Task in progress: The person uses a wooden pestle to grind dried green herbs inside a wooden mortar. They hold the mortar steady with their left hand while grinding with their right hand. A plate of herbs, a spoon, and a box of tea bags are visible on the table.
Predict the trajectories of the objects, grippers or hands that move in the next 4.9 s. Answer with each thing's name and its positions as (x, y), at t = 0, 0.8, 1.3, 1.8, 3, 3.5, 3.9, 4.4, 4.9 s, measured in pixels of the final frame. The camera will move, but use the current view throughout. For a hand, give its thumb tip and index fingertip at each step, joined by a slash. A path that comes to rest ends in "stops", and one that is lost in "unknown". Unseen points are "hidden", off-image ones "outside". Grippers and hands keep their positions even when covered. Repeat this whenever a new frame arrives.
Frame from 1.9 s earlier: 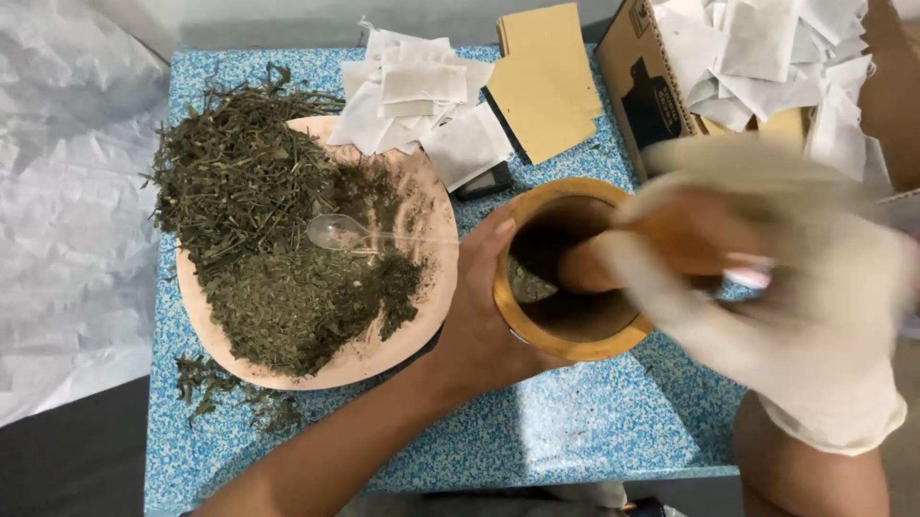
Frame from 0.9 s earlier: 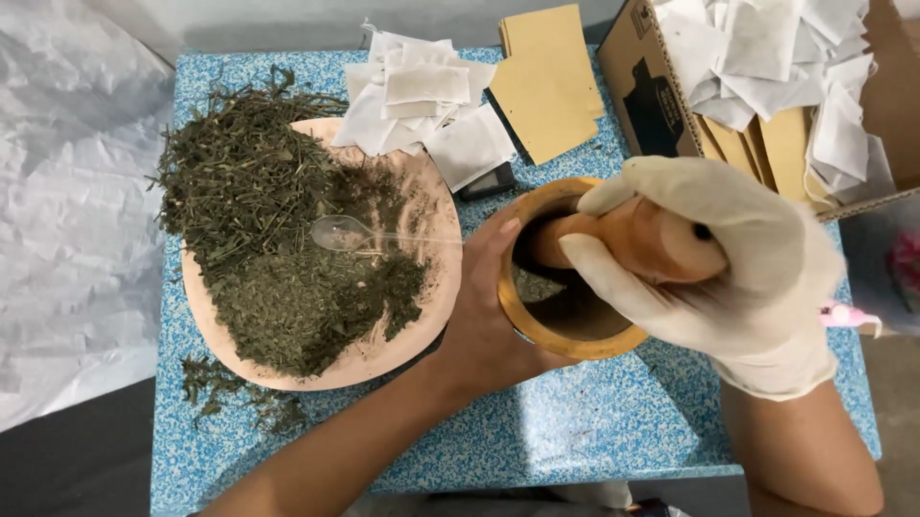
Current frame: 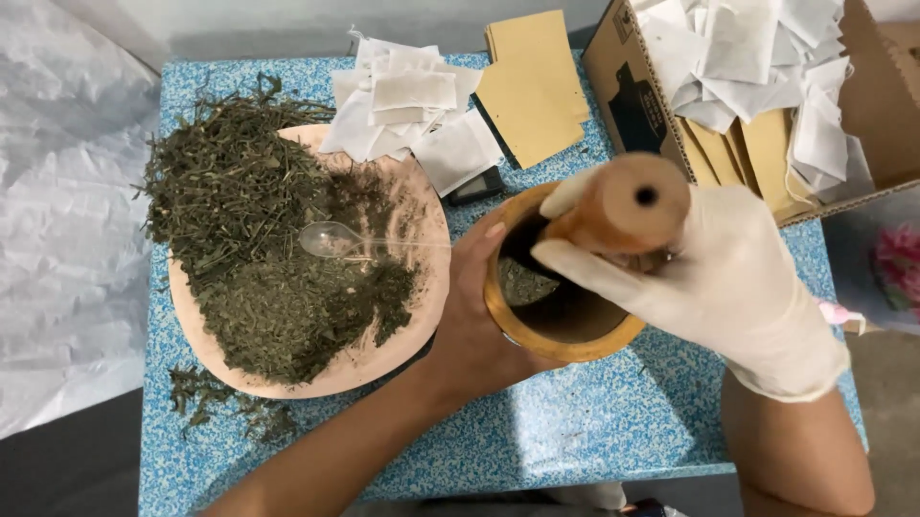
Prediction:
wooden pestle: (611, 215) (700, 249) (627, 283) (631, 274) (682, 271) (701, 289) (681, 274) (655, 281) (653, 240)
left hand: (587, 353)/(500, 232) (593, 341)/(499, 231) (600, 352)/(502, 230) (607, 344)/(508, 228) (599, 342)/(507, 224) (584, 343)/(502, 234) stops
right hand: (556, 265)/(561, 216) (584, 285)/(590, 255) (574, 335)/(561, 264) (585, 322)/(559, 257) (617, 292)/(621, 239) (629, 299)/(657, 247) (611, 288)/(663, 221) (595, 286)/(609, 250) (582, 258)/(601, 228)

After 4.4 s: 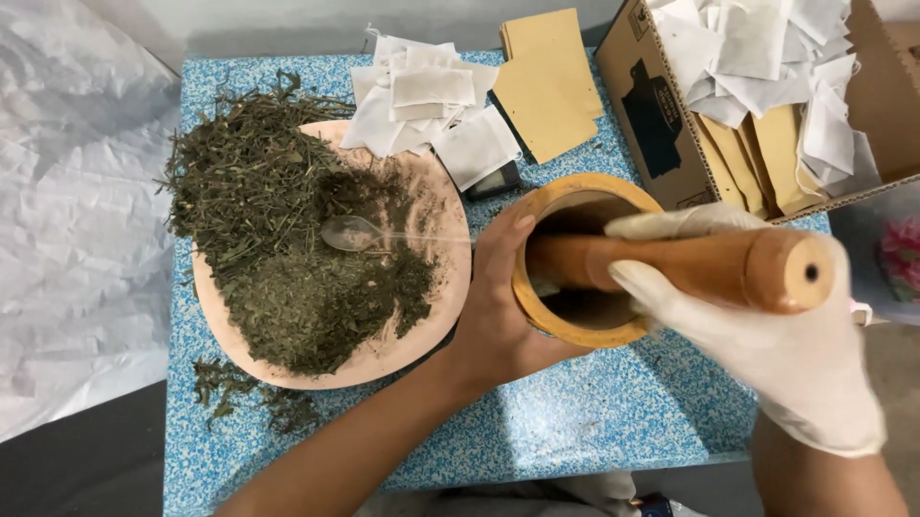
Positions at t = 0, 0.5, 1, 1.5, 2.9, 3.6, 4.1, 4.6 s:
wooden pestle: (683, 267) (681, 229) (661, 262) (692, 251) (687, 272) (673, 266) (675, 242) (688, 245)
left hand: (607, 335)/(530, 225) (613, 331)/(528, 225) (614, 335)/(529, 222) (625, 323)/(537, 213) (615, 332)/(532, 218) stops
right hand: (625, 273)/(637, 240) (612, 247)/(629, 218) (597, 275)/(593, 242) (605, 240)/(618, 252) (606, 287)/(602, 268) (580, 272)/(580, 256) (597, 251)/(594, 256) (611, 245)/(610, 253)

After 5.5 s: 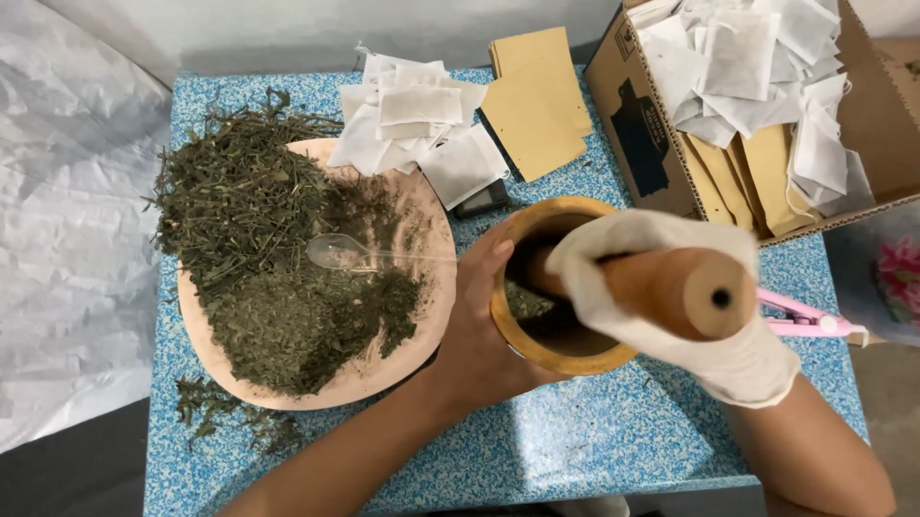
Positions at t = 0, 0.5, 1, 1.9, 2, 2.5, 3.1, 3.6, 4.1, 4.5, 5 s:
wooden pestle: (650, 286) (648, 291) (672, 283) (666, 266) (651, 268) (646, 278) (671, 315) (661, 278) (646, 292) (674, 308) (683, 313)
right hand: (575, 272)/(567, 276) (564, 298)/(564, 292) (584, 272)/(587, 286) (586, 253)/(588, 265) (571, 265)/(572, 264) (571, 297)/(565, 257) (589, 324)/(603, 283) (581, 285)/(580, 268) (561, 304)/(565, 288) (590, 311)/(595, 313) (597, 308)/(605, 311)

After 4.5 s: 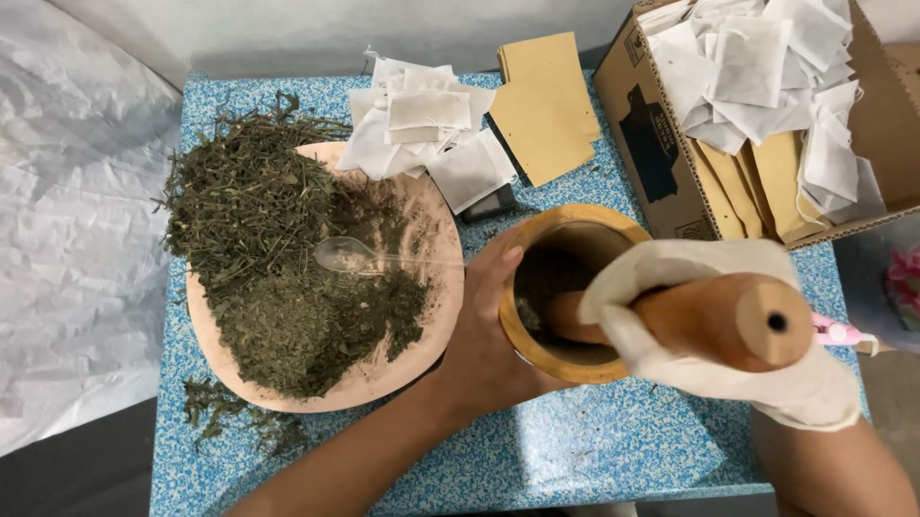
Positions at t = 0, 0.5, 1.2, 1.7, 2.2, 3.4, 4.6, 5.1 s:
wooden pestle: (683, 317) (692, 322) (660, 294) (659, 312) (701, 320) (765, 336) (759, 340) (673, 333)
left hand: (603, 365)/(516, 260) (600, 369)/(518, 257) (612, 355)/(549, 241) (609, 375)/(518, 253) stops
right hand: (598, 319)/(603, 321) (605, 316)/(613, 319) (596, 335)/(583, 284) (599, 355)/(602, 274) (628, 379)/(625, 281) (795, 322)/(668, 274) (646, 381)/(632, 289) (636, 376)/(657, 357)

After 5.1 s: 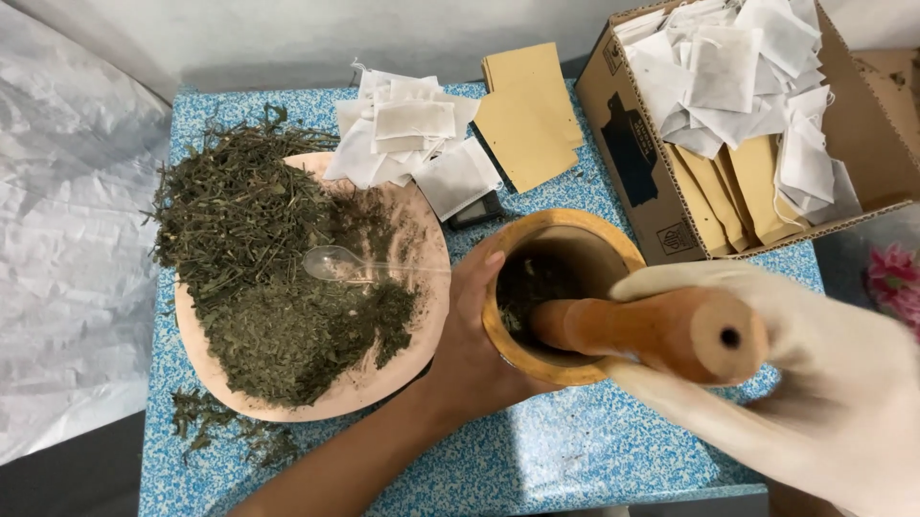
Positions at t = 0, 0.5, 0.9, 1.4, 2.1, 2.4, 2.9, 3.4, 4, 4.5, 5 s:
wooden pestle: (651, 329) (713, 304) (745, 337) (701, 343) (715, 305) (739, 360) (663, 327) (634, 304) (741, 347) (644, 316) (619, 343)
right hand: (617, 372)/(637, 353) (627, 357)/(638, 271) (676, 387)/(649, 284) (683, 388)/(637, 304) (626, 341)/(620, 275) (775, 344)/(725, 298) (654, 394)/(667, 270) (593, 366)/(609, 294) (674, 384)/(675, 283) (616, 361)/(611, 277) (577, 377)/(569, 284)

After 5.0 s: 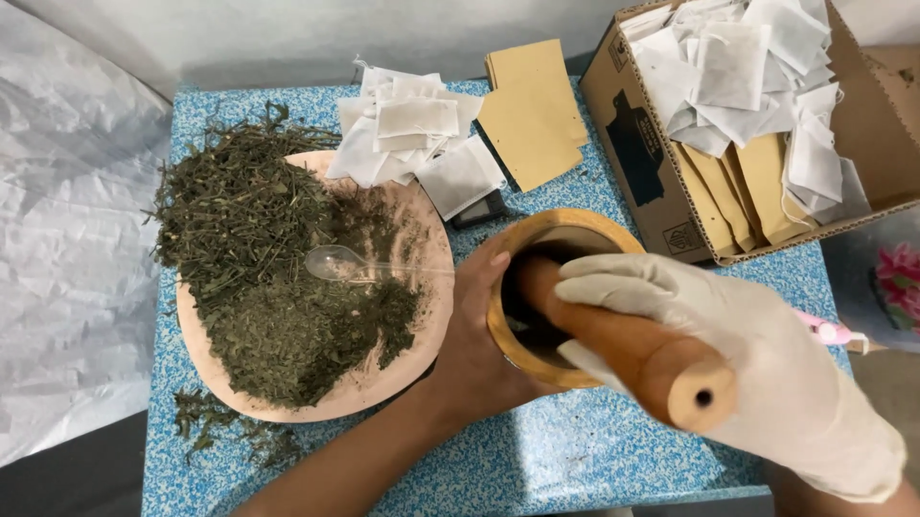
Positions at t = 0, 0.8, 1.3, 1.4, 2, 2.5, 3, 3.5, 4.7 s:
wooden pestle: (630, 345) (678, 359) (681, 338) (657, 332) (650, 310) (660, 317) (680, 330) (679, 338) (651, 281)
left hand: (593, 373)/(502, 258) (588, 374)/(503, 261) (587, 372)/(502, 262) (599, 369)/(523, 252) (612, 365)/(502, 258) (602, 369)/(503, 261) (600, 370)/(503, 255) (589, 373)/(505, 261) (598, 371)/(510, 254)
right hand: (586, 378)/(579, 284) (624, 387)/(634, 311) (628, 360)/(631, 303) (615, 366)/(607, 290) (610, 348)/(610, 263) (605, 341)/(621, 267) (612, 329)/(634, 291) (618, 350)/(616, 305) (588, 307)/(582, 269)

